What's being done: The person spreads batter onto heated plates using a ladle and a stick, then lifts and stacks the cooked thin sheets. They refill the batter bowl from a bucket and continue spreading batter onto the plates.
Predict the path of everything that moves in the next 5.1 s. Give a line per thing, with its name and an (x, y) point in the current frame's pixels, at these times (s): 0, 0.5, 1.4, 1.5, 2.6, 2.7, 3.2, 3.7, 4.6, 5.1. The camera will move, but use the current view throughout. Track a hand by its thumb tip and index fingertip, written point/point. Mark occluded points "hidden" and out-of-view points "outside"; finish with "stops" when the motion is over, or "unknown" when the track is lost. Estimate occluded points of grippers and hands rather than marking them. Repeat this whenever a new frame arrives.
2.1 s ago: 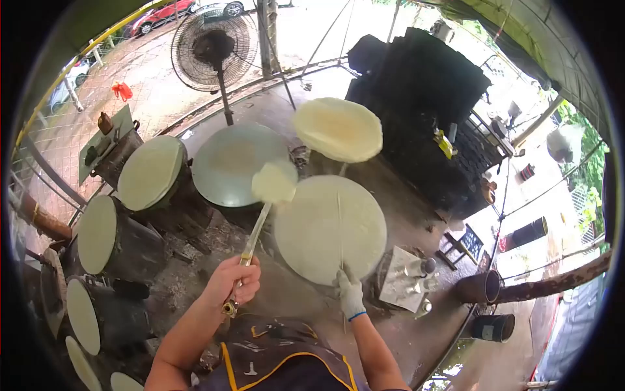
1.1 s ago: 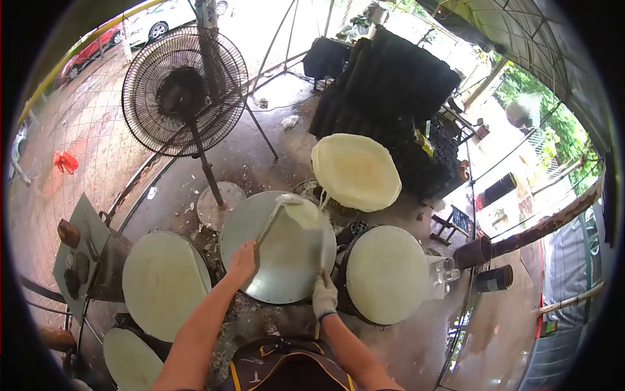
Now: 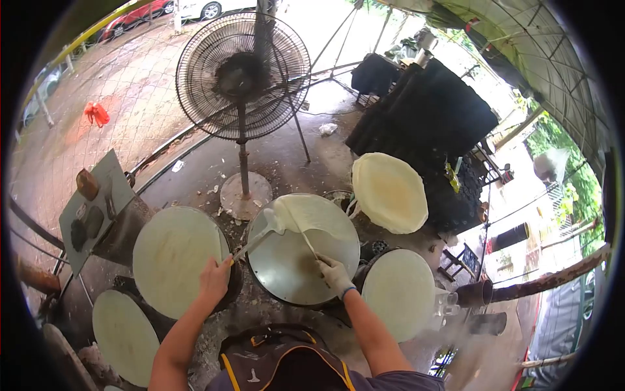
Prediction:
long-handled metal ladle: (252, 243) (230, 250) (214, 328) (216, 330) (192, 360) (184, 365) (189, 373) (260, 374) (273, 355) (250, 350)
flat wooden spreading stick: (312, 250) (336, 239) (323, 240) (321, 262) (270, 318) (281, 324) (297, 326) (330, 328) (358, 261) (344, 291)
left hand: (221, 275)/(230, 259) (236, 300)/(229, 285) (247, 354)/(242, 349) (250, 356)/(245, 350) (208, 390)/(207, 382) outside/(199, 388) outside outside (278, 387)/(278, 381) (258, 380)/(257, 374)
right hand: (320, 264)/(318, 259) (338, 252)/(335, 248) (329, 242)/(329, 244) (336, 260)/(334, 262) (279, 329)/(275, 323) (278, 329)/(276, 323) (292, 333)/(290, 328) (331, 339)/(329, 335) (360, 271)/(365, 262) (345, 298)/(344, 288)

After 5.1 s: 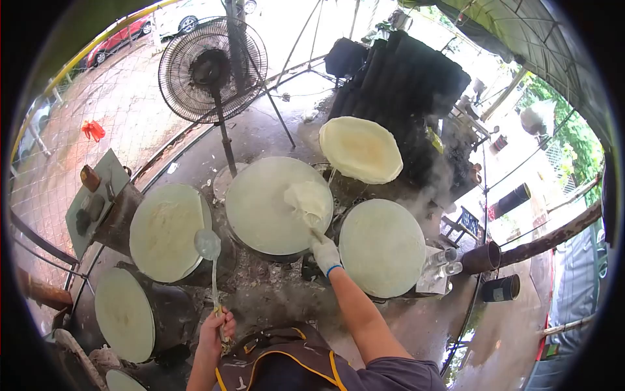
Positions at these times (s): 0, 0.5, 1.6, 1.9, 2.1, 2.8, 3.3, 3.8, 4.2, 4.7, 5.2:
long-handled metal ladle: (215, 282) (240, 279) (263, 248) (260, 251) (260, 264) (131, 364) (115, 381) (114, 376) (115, 381) (113, 388) (113, 390)
flat wooden spreading stick: (313, 233) (312, 226) (323, 243) (324, 246) (297, 247) (144, 277) (114, 270) (108, 274) (128, 270) (105, 284) (118, 274)
thin round cooked sheet: (124, 315) (124, 315) (124, 315) (124, 315) (124, 315) (124, 315) (124, 315) (124, 315) (128, 315) (111, 319) (110, 306)
left hand: (222, 316)/(223, 311) (248, 311)/(246, 304) (279, 273)/(274, 274) (269, 281)/(270, 280) (274, 286)/(274, 290) (148, 376)/(148, 374) (128, 390)/(127, 388) (128, 388)/(127, 385) outside/(127, 389) outside outside
right hand: (314, 238)/(314, 231) (314, 230)/(314, 227) (325, 262)/(321, 259) (326, 251)/(322, 246) (309, 258)/(306, 249) (152, 295)/(152, 287) (114, 282)/(113, 274) (110, 284)/(107, 274) (129, 281)/(131, 277) (102, 294)/(105, 291) (115, 285)/(119, 282)

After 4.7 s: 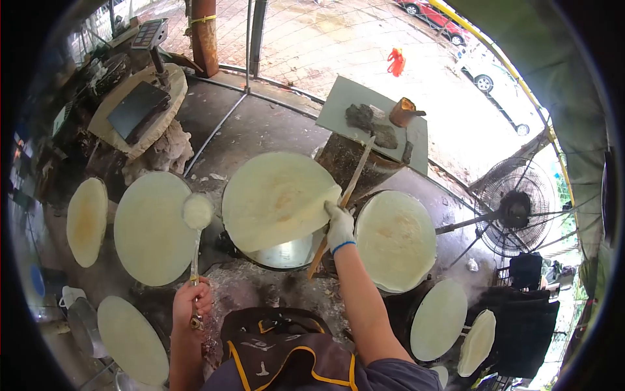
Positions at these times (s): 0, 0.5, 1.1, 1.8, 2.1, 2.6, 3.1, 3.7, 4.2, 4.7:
long-handled metal ladle: (195, 254) (193, 258) (346, 280) (345, 269) (358, 280) (422, 314) (422, 345) outside outside outside
flat wooden spreading stick: (343, 205) (362, 221) (445, 258) (457, 256) (492, 298) (515, 332) (483, 340) outside outside outside
thin round cooked sheet: (280, 202) (298, 199) (393, 241) (409, 237) (440, 260) (508, 336) (477, 345) stops
thin round cooked sheet: (395, 241) (395, 241) (402, 242) (411, 242) (451, 267) (517, 342) hidden hidden hidden hidden
left hand: (200, 284)/(201, 279) (200, 286)/(201, 282) (339, 307)/(342, 302) (336, 293)/(339, 291) (351, 302)/(352, 300) (413, 330)/(414, 328) (414, 362)/(411, 368) outside outside outside
right hand: (327, 202)/(329, 202) (347, 220)/(347, 220) (438, 265)/(437, 265) (453, 255)/(450, 252) (489, 293)/(486, 287) (514, 342)/(514, 342) (482, 347)/(482, 345) outside outside outside

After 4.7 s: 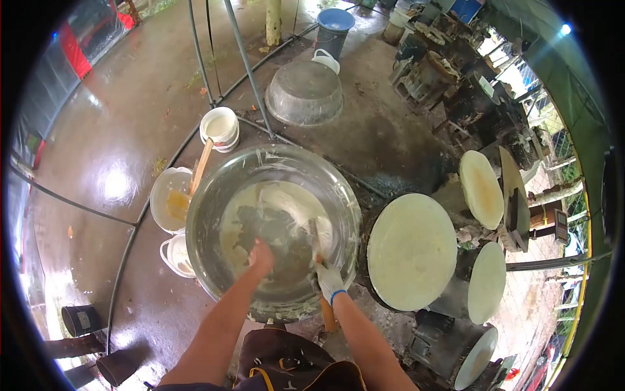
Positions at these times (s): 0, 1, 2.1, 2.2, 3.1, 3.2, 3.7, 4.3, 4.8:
long-handled metal ladle: (261, 221) (276, 284) outside outside outside outside outside outside outside
flat wooden spreading stick: (318, 259) (357, 312) outside outside outside outside outside outside outside
left hand: (265, 249)/(258, 244) (265, 315)/(263, 320) outside outside outside outside outside outside outside
right hand: (317, 263)/(314, 263) (361, 313)/(350, 293) outside outside outside outside outside outside outside

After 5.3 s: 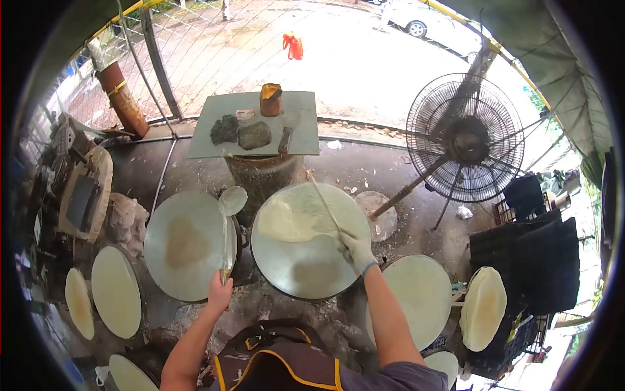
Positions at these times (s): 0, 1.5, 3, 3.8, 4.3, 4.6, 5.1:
long-handled metal ladle: (226, 239) (226, 287) (231, 354) (249, 326) (258, 325) (273, 335) (268, 310)
flat wooden spreading stick: (338, 227) (315, 321) (325, 325) (354, 288) (354, 295) (353, 277) (348, 299)
left hand: (231, 280)/(228, 274) (217, 327)/(212, 313) (237, 380)/(238, 370) (243, 361)/(246, 352) (251, 354)/(254, 347) (264, 358)/(268, 355) (269, 336)/(268, 334)
right hand: (337, 238)/(334, 237) (307, 322)/(307, 314) (328, 340)/(330, 335) (355, 291)/(358, 282) (347, 303)/(351, 294) (355, 286)/(357, 275) (354, 306)/(350, 297)

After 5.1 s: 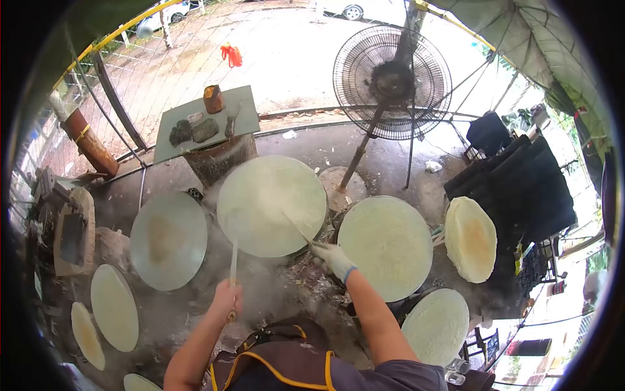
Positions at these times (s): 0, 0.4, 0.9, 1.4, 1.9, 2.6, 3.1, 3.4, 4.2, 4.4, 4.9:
long-handled metal ladle: (233, 262) (244, 244) (195, 272) (168, 233) (138, 227) (122, 247) (119, 279) (110, 269) (114, 307) (115, 315) (126, 324)
flat wooden spreading stick: (311, 242) (288, 254) (285, 254) (197, 247) (182, 246) (154, 240) (167, 242) (155, 245) (161, 243) (157, 242) (168, 244)
left hand: (240, 288)/(239, 287) (249, 266)/(250, 264) (202, 300)/(205, 295) (172, 260)/(169, 253) (137, 256)/(136, 247) (116, 275)/(115, 261) (119, 309)/(115, 295) (120, 299)/(114, 290) (132, 320)/(130, 317) (134, 325)/(132, 322) (145, 337)/(142, 332)
right hand: (316, 246)/(313, 242) (295, 265)/(293, 258) (289, 265)/(289, 255) (200, 258)/(205, 247) (181, 251)/(186, 244) (154, 244)/(160, 239) (171, 241)/(177, 241) (157, 243)/(161, 243) (163, 238)/(166, 240) (161, 235)/(166, 239) (172, 238)/(176, 241)

